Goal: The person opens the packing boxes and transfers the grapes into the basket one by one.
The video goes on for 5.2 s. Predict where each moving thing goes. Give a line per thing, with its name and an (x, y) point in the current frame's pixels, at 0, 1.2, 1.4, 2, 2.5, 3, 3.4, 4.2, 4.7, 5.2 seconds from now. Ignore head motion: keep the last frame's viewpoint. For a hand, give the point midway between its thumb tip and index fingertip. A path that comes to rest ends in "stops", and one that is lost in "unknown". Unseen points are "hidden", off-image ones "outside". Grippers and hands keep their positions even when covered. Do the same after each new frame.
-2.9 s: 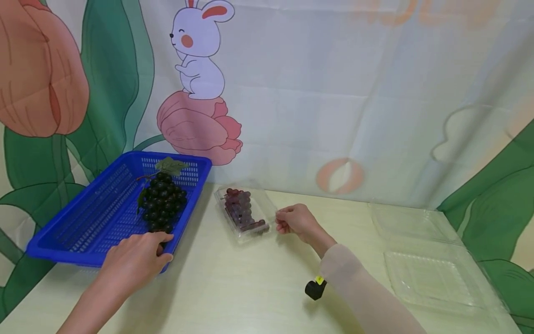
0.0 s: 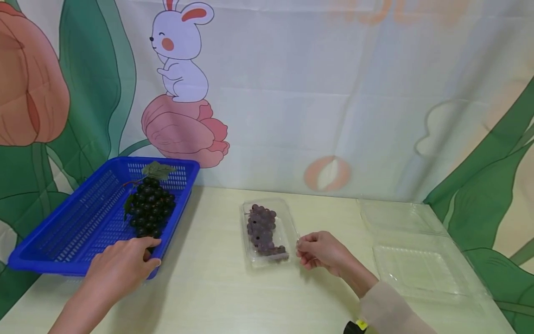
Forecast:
clear plastic box of purple grapes: (268, 233) (278, 242) (280, 244) (284, 247) stops
left hand: (168, 244) (168, 243) (168, 243) (169, 243) (168, 243) (168, 244) (168, 242) (176, 239) (190, 232) (214, 233)
right hand: (287, 238) (297, 249) (298, 251) (301, 256) stops

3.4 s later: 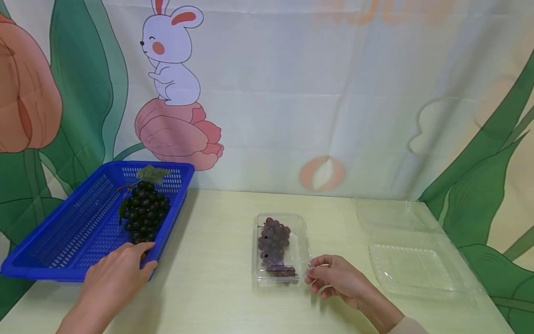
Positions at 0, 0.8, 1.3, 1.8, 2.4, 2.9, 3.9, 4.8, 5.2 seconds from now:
left hand: (163, 245) (171, 242) (184, 235) (208, 235) (232, 245) (243, 253) (250, 257) (251, 256) (251, 252)
right hand: (296, 258) (296, 258) (297, 257) (297, 258) (297, 258) (297, 257) (297, 258) (294, 265) (290, 268)

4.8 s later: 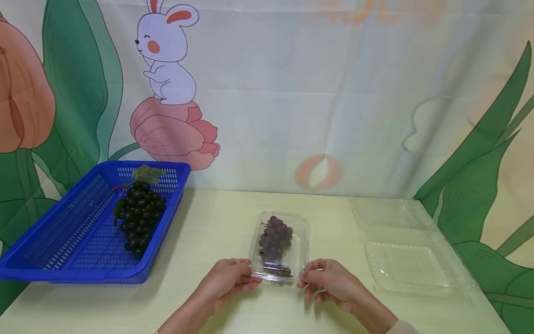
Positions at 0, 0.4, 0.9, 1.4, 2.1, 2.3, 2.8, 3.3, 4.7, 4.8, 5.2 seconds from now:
left hand: (248, 255) (248, 251) (244, 249) (241, 248) (238, 244) (237, 243) (237, 241) (237, 241) (235, 237) stops
right hand: (291, 263) (287, 266) (283, 270) (277, 272) (271, 276) (270, 276) (276, 270) (290, 256) (304, 241) stops

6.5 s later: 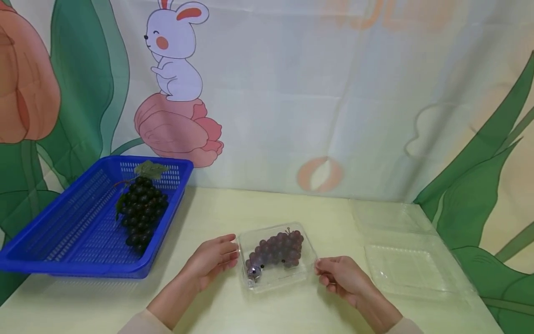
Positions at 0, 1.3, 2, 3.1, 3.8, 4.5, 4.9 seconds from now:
left hand: (235, 233) (239, 251) stops
right hand: (302, 254) (302, 262) (302, 264) (306, 257) (293, 261) (274, 261) (266, 261)

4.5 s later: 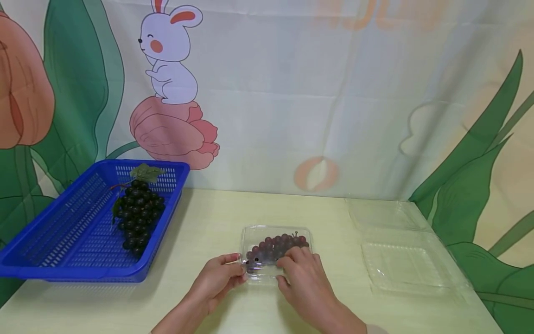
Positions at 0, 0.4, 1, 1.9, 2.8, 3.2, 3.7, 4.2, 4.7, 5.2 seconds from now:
right hand: (272, 260) (264, 261) (255, 260) (242, 259) (242, 256) (242, 257) (243, 256) stops

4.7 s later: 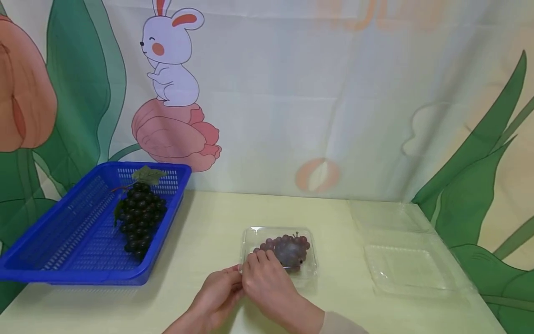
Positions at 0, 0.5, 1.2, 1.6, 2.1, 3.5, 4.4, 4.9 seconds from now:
right hand: (247, 259) (249, 259) (248, 258) (249, 258) (248, 256) (267, 255) (286, 257) (289, 258)

